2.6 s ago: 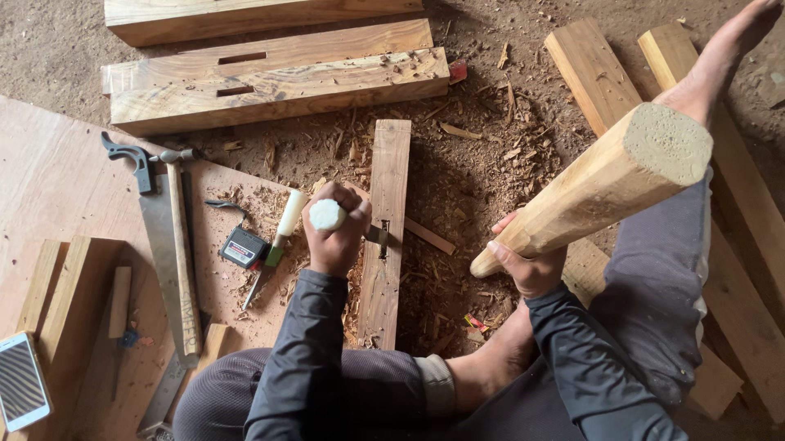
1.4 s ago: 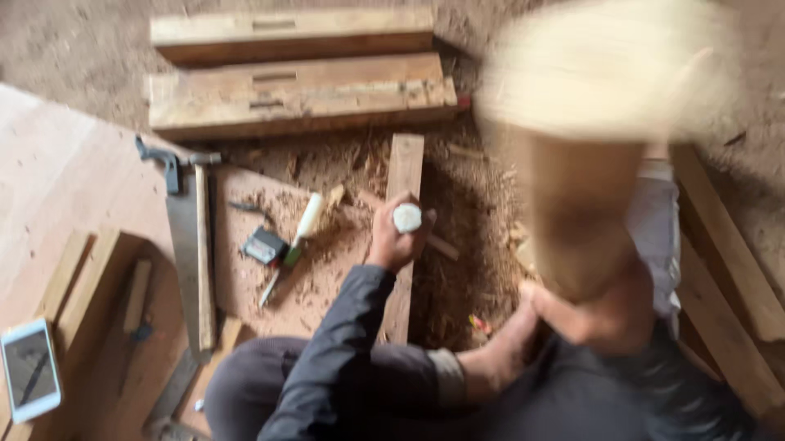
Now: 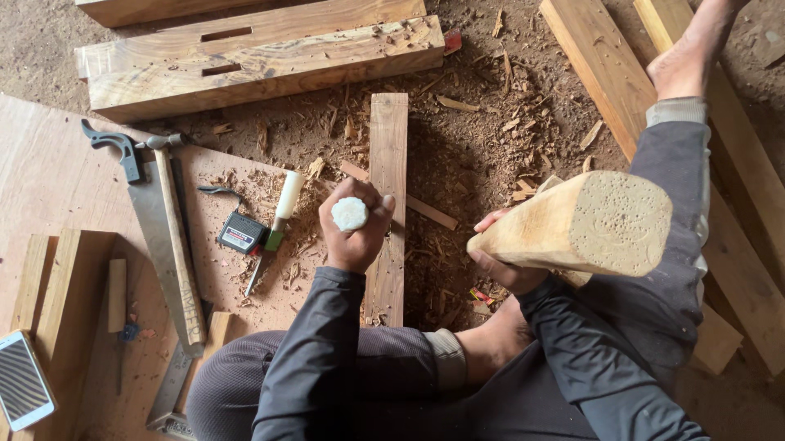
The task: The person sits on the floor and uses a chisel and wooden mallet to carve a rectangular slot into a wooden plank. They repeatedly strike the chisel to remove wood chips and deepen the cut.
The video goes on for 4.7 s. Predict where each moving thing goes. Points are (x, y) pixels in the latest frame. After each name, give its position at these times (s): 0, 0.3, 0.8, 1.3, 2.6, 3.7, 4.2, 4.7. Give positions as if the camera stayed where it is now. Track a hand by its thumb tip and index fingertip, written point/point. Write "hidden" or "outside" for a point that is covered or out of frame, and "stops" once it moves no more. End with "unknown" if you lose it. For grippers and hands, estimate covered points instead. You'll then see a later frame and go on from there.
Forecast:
chisel with white handle: (352, 216) (375, 205) (384, 212) (377, 197) hidden (300, 172) (386, 191) (400, 194)
wooden club mallet: (570, 229) (570, 223) (663, 203) (677, 296) (455, 226) (647, 272) (644, 237) (637, 229)
left hand: (386, 200)/(376, 208) (412, 199)/(395, 205) (410, 203)/(398, 213) (408, 192)/(396, 199) (418, 206)/(409, 199) (352, 166)/(343, 173) (417, 181)/(402, 188) (431, 186)/(416, 193)
right hand: (474, 253)/(496, 216) (473, 254)/(496, 215) (514, 283)/(547, 222) (541, 333)/(595, 255) (506, 278)/(509, 224) (510, 277)/(531, 247) (515, 258)/(545, 230) (512, 256)/(542, 227)

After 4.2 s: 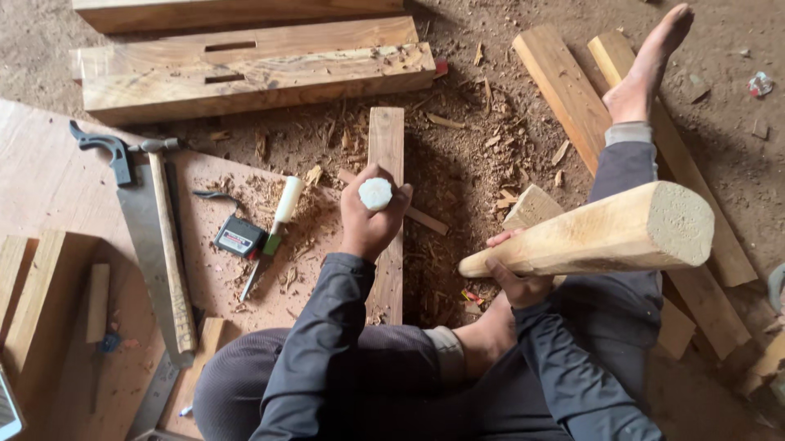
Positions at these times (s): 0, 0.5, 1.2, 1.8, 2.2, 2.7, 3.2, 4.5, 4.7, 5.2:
chisel with white handle: (375, 196) (389, 199) (395, 202) (387, 219) (387, 214) (388, 208) (388, 201) (416, 185) (410, 187) (399, 192)
wooden club mallet: (599, 236) (592, 230) (600, 135) (464, 224) (457, 230) (444, 244) (570, 230) (540, 165) (460, 192) (453, 189)
left hand: (405, 186)/(391, 193) (418, 191)/(404, 198) (420, 203)/(404, 205) (394, 201)/(393, 184) (405, 210)/(408, 202) (404, 212)/(397, 201) (412, 211)/(401, 211) (440, 184)/(425, 187) (428, 186)/(432, 185) (403, 187)/(403, 162)
right hand: (490, 262)/(515, 235) (487, 260)/(512, 232) (506, 254)/(514, 207) (503, 269)/(504, 209) (501, 282)/(497, 217) (484, 278)/(485, 219) (485, 253)/(500, 230) (499, 250)/(521, 214) (500, 244)/(499, 186) (491, 242)/(505, 182)

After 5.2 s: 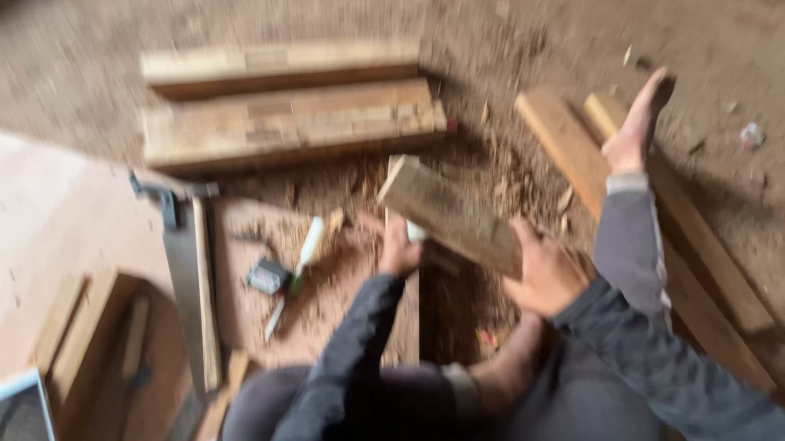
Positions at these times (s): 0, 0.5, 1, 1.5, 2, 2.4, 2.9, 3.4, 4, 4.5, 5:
chisel with white handle: (416, 233) (409, 227) (424, 291) (380, 236) (393, 228) (413, 232) (409, 216) (411, 243) (415, 279) (426, 185) (446, 213)
wooden club mallet: (466, 228) (466, 224) (543, 265) (581, 276) (573, 276) (515, 228) (496, 190) (455, 243) (501, 234) (627, 318) (641, 303)
left hand: (420, 228)/(419, 205) (418, 224)/(408, 197) (430, 253)/(430, 246) (414, 238)/(407, 237) (420, 225)/(408, 229) (432, 224)/(418, 228) (427, 221)/(418, 214) (415, 239)/(416, 227) (433, 275)/(422, 267) (433, 203)/(429, 176) (469, 230)/(464, 205)
right hand: (504, 276)/(513, 221) (502, 277)/(517, 217) (484, 282)/(493, 264) (490, 291)/(515, 258) (491, 289)/(515, 257) (487, 291)/(507, 255) (500, 285)/(513, 229) (496, 301)/(498, 244) (484, 296)/(512, 259) (527, 317)/(556, 283) (551, 307)/(583, 276)

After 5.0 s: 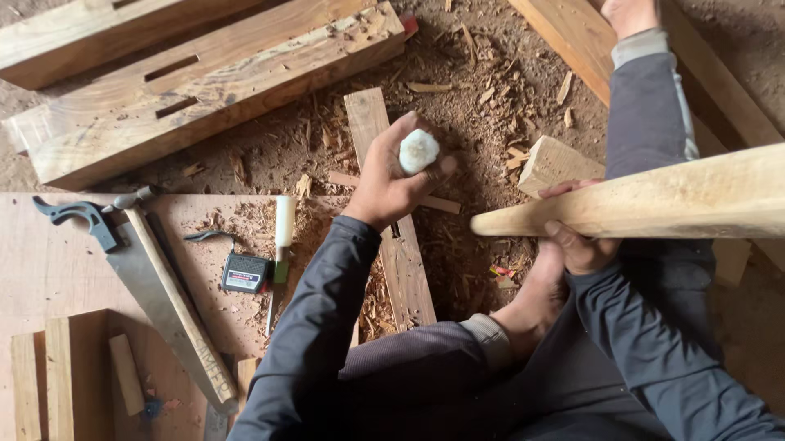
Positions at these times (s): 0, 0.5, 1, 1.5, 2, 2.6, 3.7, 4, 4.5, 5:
chisel with white handle: (417, 154) (445, 177) (434, 179) (428, 167) (427, 172) (397, 179) (380, 174) (357, 151) (397, 186) (410, 190)
wooden club mallet: (650, 202) (650, 199) (647, 197) (642, 197) (639, 196) (593, 145) (637, 110) (461, 179) (626, 178) (630, 176)
left hand: (449, 169)/(436, 139) (474, 188)/(459, 175) (463, 190)/(446, 183) (457, 178)/(441, 167) (446, 182)/(439, 149) (428, 186)/(413, 183) (401, 189)/(390, 184) (383, 156)/(386, 165) (425, 192)/(414, 167) (431, 200)/(423, 192)
right hand: (552, 227)/(583, 185) (566, 221)/(598, 179) (567, 218)/(601, 178) (570, 218)/(603, 177) (568, 217)/(602, 178) (520, 236)/(527, 197) (509, 248)/(516, 172) (491, 246)/(502, 197) (516, 223)/(537, 188) (531, 211)/(552, 177)

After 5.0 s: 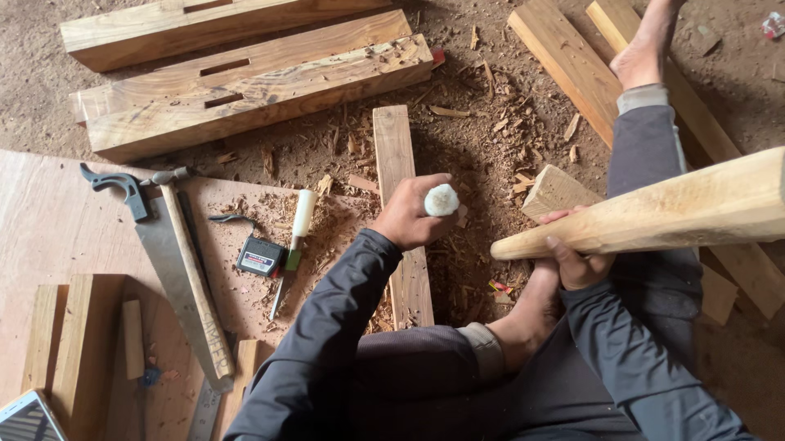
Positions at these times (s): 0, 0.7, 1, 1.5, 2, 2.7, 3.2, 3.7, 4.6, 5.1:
chisel with white handle: (440, 202) (428, 189) (423, 190) (412, 194) (403, 198) (415, 218) (436, 197) (439, 193) (411, 178) (397, 194)
wooden club mallet: (650, 216) (644, 210) (642, 189) (484, 207) (481, 202) (632, 210) (630, 206) (629, 207) (658, 111) (714, 142)
left hand: (459, 214)/(452, 206) (451, 202)/(443, 197) (447, 205)/(437, 198) (421, 182)/(414, 172) (415, 205)/(407, 173) (430, 224)/(431, 192) (454, 207)/(448, 195) (456, 200)/(447, 186) (430, 195)/(419, 188) (414, 210)/(407, 204)
right hand: (550, 239)/(574, 210) (549, 236)/(574, 207) (536, 239)/(549, 216) (528, 252)/(532, 188) (529, 252)/(543, 201) (535, 237)/(555, 207) (527, 235)/(551, 205) (528, 235)/(553, 204) (563, 222)/(577, 186) (569, 247)/(585, 205)

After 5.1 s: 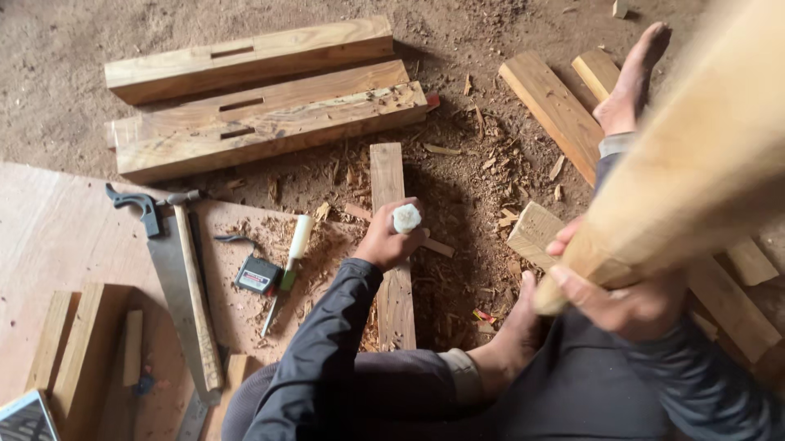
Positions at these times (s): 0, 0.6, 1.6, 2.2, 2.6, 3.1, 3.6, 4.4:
chisel with white handle: (406, 219) (391, 217) (382, 228) (386, 230) (379, 179) (332, 222) (349, 216) hidden
wooden club mallet: (675, 178) (449, 225) (685, 193) (557, 189) (531, 208) (502, 205) (514, 191) (460, 206)
left hand: (420, 235)/(415, 229) (407, 231)/(406, 229) (405, 243)/(396, 234) (410, 201)/(399, 210) (383, 177)/(386, 176) (360, 202)/(354, 209) (372, 201)/(364, 210) (396, 211)/(391, 211)
right hand: (548, 269)/(564, 230) (508, 275)/(516, 244) (503, 275)/(508, 215) (508, 245)/(531, 213) (483, 247)/(492, 226) (471, 248)/(484, 218) (472, 246)/(478, 225) (508, 241)/(496, 194)

